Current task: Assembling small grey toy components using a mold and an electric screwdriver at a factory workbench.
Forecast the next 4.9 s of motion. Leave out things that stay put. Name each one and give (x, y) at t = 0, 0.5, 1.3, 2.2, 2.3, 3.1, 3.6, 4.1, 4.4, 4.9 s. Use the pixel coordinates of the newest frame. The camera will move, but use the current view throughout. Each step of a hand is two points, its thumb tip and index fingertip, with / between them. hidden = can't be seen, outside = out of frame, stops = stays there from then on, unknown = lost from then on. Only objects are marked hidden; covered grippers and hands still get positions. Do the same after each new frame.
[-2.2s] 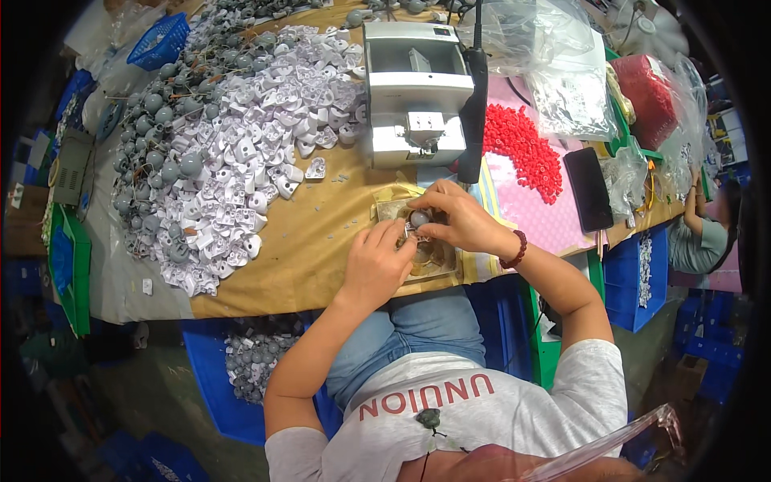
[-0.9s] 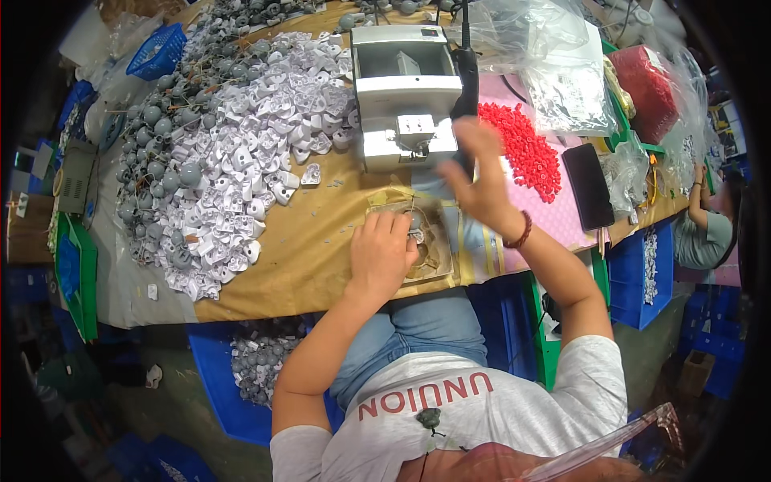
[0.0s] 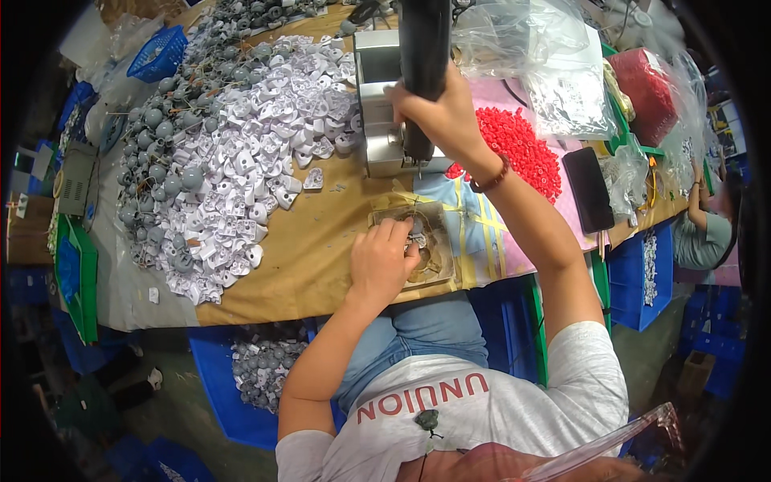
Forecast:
black electric screwdriver: (423, 66) (459, 156) (461, 216) (489, 158) (498, 149) (462, 145) stops
grey ball toy part with cord: (414, 228) hidden hidden (414, 227) (415, 227) (420, 235) (289, 343) hidden hidden hidden
white plastic housing: (313, 180) (313, 180) (313, 180) (313, 180) (313, 180) (313, 180) (313, 180) (349, 201) (416, 241) (412, 238)
left hand: (412, 248)/(410, 225) (413, 249)/(408, 228) (413, 250)/(405, 231) (411, 249)/(404, 223) (410, 249)/(404, 223) (412, 251)/(414, 227) (294, 346)/(293, 329) (353, 211)/(348, 194) (412, 254)/(417, 230) (201, 190)/(195, 162)
right hand: (388, 98)/(402, 69) (403, 205)/(418, 164) (400, 247)/(404, 216) (432, 190)/(439, 172) (442, 171)/(451, 155) (423, 203)/(427, 197) (524, 183)/(523, 179) (525, 188)/(522, 182) (446, 235)/(443, 230) (426, 251)/(420, 242)

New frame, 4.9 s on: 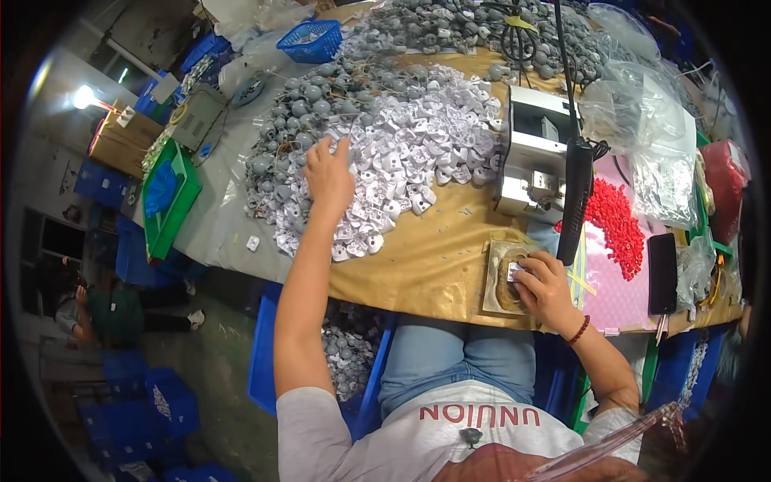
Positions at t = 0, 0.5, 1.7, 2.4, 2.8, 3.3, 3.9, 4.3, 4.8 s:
grey ball toy part with cord: hidden (416, 130) (485, 297) (495, 278) (491, 289) (494, 275) (562, 286) (529, 270) (523, 264)
left hand: (345, 171)/(347, 145) (424, 149)/(427, 110) (487, 313)/(496, 306) (504, 287)/(509, 267) (503, 294)/(502, 283) (500, 288)/(508, 275) (501, 290)/(517, 275) (501, 292)/(513, 275) (513, 280)/(517, 261)
right hand: (521, 287)/(520, 276) (560, 230)/(591, 198) (524, 287)/(514, 273) (522, 284)/(518, 275) (524, 289)/(518, 275) (522, 301)/(516, 280) (554, 291)/(558, 274) (532, 280)/(530, 257) (527, 268)/(536, 240)

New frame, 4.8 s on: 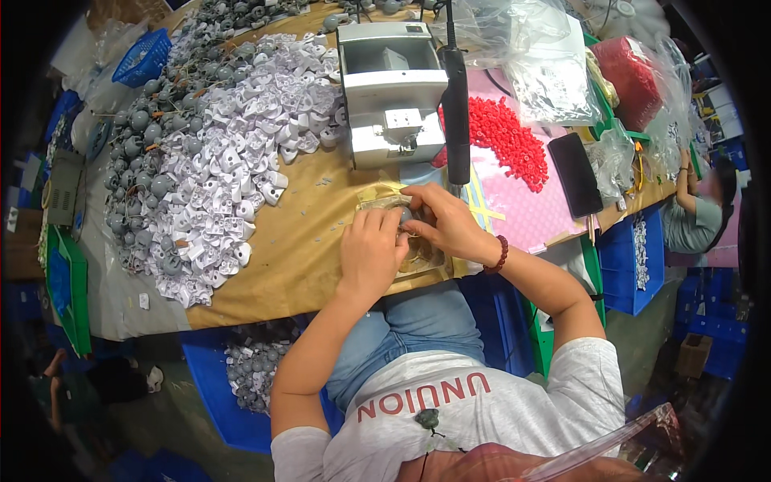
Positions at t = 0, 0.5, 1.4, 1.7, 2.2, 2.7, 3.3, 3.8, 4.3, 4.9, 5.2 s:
black electric screwdriver: (455, 116) (528, 95) (442, 128) (451, 145) (452, 185) (448, 179) (450, 105) stops
grey ball toy part with cord: (406, 217) (404, 218) hidden hidden hidden hidden (404, 227) (367, 259) hidden hidden hidden
white plastic housing: hidden hidden hidden hidden hidden hidden hidden hidden (281, 182) (335, 236) (331, 223)
small red plastic insert: hidden hidden hidden hidden hidden hidden hidden hidden hidden (461, 189) (448, 202)
left hand: (402, 238)/(399, 217) (401, 238)/(399, 217) (402, 239)/(398, 217) (402, 238)/(395, 221) (404, 240)/(395, 226) (403, 238)/(392, 219) (400, 242)/(398, 220) (359, 282)/(356, 261) (285, 198)/(277, 183) (342, 259)/(339, 251) (333, 229)/(331, 219)
right hand: (413, 219)/(413, 186) (467, 117)/(502, 81) (391, 181)/(402, 137) (392, 199)/(407, 151) (393, 219)/(401, 174) (398, 218)/(402, 196) (411, 212)/(410, 190) (439, 185)/(434, 175) (502, 166)/(501, 163) (465, 194)/(466, 188) (451, 209)/(451, 204)

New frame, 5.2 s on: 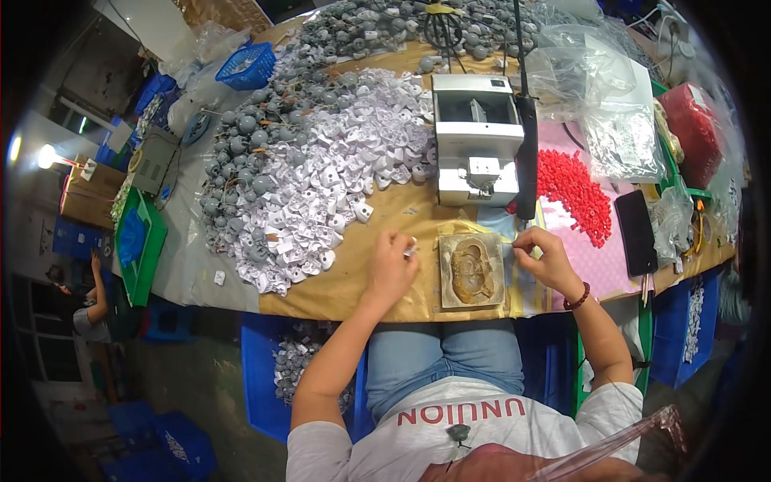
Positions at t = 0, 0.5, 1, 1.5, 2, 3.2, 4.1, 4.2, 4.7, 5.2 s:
black electric screwdriver: (526, 157) (526, 157) (526, 157) (526, 157) (526, 157) (526, 157) (526, 157) (526, 157) (526, 157) (581, 119)
white plastic housing: (410, 248) (469, 265) (469, 266) (471, 261) (471, 261) (470, 262) (464, 261) (464, 263) (473, 263) (472, 263)
grey ball toy part with cord: hidden hidden hidden (370, 199) (449, 287) (518, 270) (477, 255) stops
small red plastic insert: (514, 246) (502, 250) (487, 256) (469, 262) (469, 262) hidden hidden hidden hidden hidden
left hand: (411, 254)/(410, 245) (466, 275)/(470, 256) (305, 123)/(298, 109) (378, 158)/(382, 169) (465, 296)/(463, 277) (460, 289)/(471, 264) (459, 286)/(467, 268) (460, 285)/(466, 269) (469, 271)/(470, 251) (469, 272)/(469, 252)
right hand: (517, 252)/(518, 247) (484, 269)/(484, 262) (478, 282)/(474, 271) (478, 233)/(477, 204) (494, 270)/(488, 262) (519, 278)/(513, 257) (477, 265)/(486, 253) (472, 265)/(485, 249) (511, 204)/(522, 179) (515, 139)/(533, 108)

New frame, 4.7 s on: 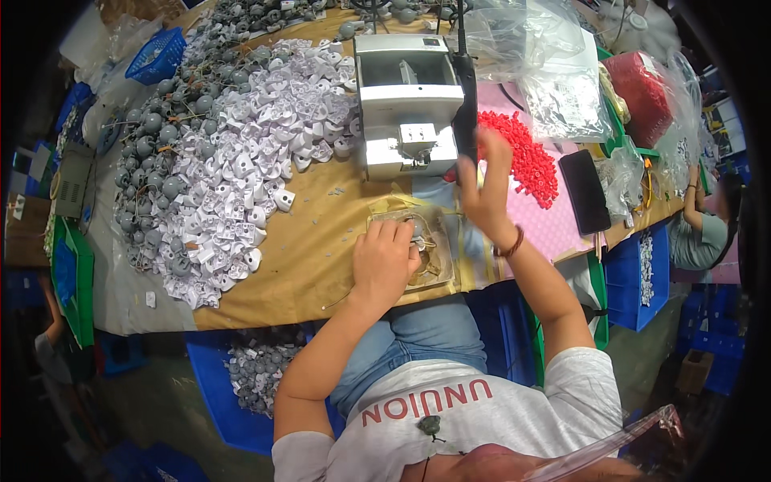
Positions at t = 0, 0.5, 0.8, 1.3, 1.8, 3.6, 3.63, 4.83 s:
black electric screwdriver: (465, 114) (542, 79) (434, 64) (463, 153) (471, 205) (466, 121) stops
white plastic housing: (283, 200) (283, 200) (283, 200) (283, 200) (283, 200) (283, 200) (283, 200) (333, 234)
left hand: (412, 251)/(410, 229) (412, 251)/(410, 230) (413, 253)/(410, 230) (410, 250)/(409, 226) (411, 251)/(409, 239) (410, 257)/(409, 237) (411, 257)/(409, 237) (333, 244)/(330, 226)
right hand: (452, 173)/(463, 145) (462, 100)/(484, 65) (393, 84)/(407, 54) (404, 200)/(417, 163) (411, 230)/(425, 170) (417, 216)/(418, 208) (416, 211)/(416, 206) (512, 172)/(509, 167)

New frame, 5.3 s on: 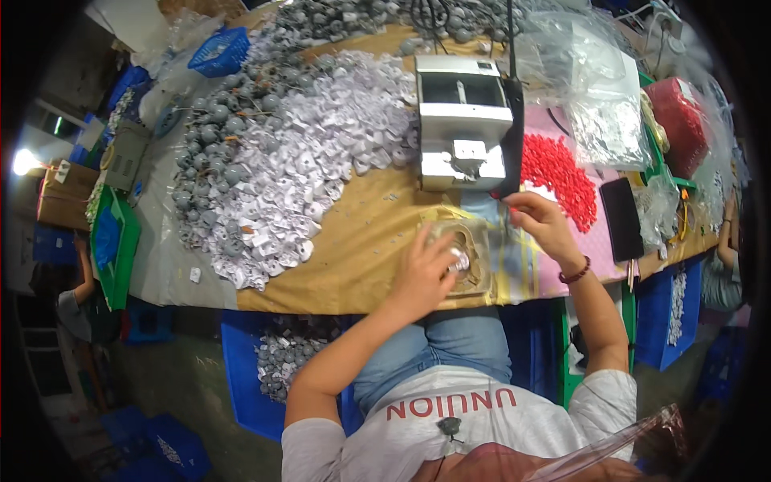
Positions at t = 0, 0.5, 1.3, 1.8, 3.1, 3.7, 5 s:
white plastic housing: (458, 259) (455, 249) (458, 215) (459, 221) (455, 252) (452, 249) (451, 247)
grey ball toy part with cord: hidden hidden (320, 114) (375, 259) (428, 301) (442, 275) (468, 236)
small red plastic insert: (512, 210) hidden hidden (463, 222) (453, 253) hidden hidden
left hand: (448, 271)/(449, 259) (393, 207)/(390, 186) (306, 91)/(315, 80) (363, 256)/(374, 242) (446, 314)/(437, 287) (450, 288)/(442, 262) (446, 278)/(454, 256)
right hand: (512, 221)/(507, 211) (461, 265)/(459, 255) (467, 238)/(465, 228) (466, 234)/(456, 209) (463, 299)/(452, 284) (466, 267)/(456, 256) (470, 240)/(465, 226)

